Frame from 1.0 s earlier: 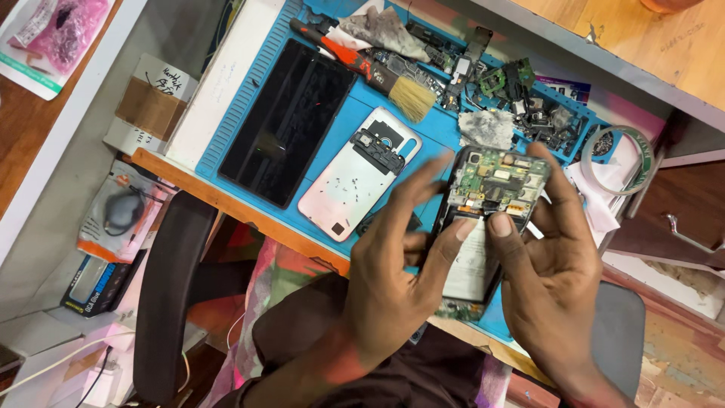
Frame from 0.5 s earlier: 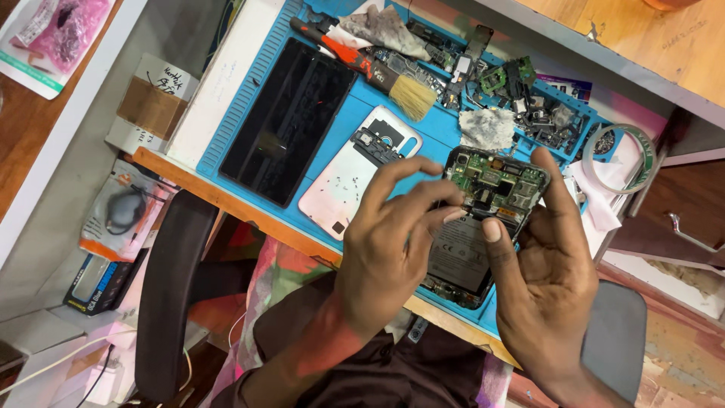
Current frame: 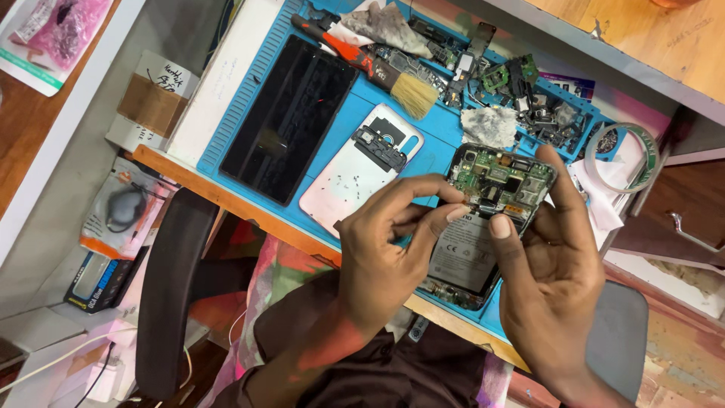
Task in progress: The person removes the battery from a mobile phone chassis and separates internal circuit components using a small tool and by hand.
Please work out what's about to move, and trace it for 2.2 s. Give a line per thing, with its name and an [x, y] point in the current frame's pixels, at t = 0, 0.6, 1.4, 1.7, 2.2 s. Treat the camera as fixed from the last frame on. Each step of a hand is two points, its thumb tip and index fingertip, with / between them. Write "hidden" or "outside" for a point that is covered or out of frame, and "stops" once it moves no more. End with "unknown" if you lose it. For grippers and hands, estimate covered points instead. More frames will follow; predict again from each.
opened phone chassis with battery and circuit board: [487, 227] [487, 236] [488, 237] [475, 231] [472, 236]
left hand: [458, 206]/[452, 191] [460, 236]/[469, 212] [479, 253]/[469, 241] [465, 236]/[454, 209] [458, 236]/[450, 213]
right hand: [494, 222]/[552, 150] [486, 218]/[529, 149] [485, 219]/[508, 163] [480, 209]/[503, 146] [474, 214]/[499, 153]

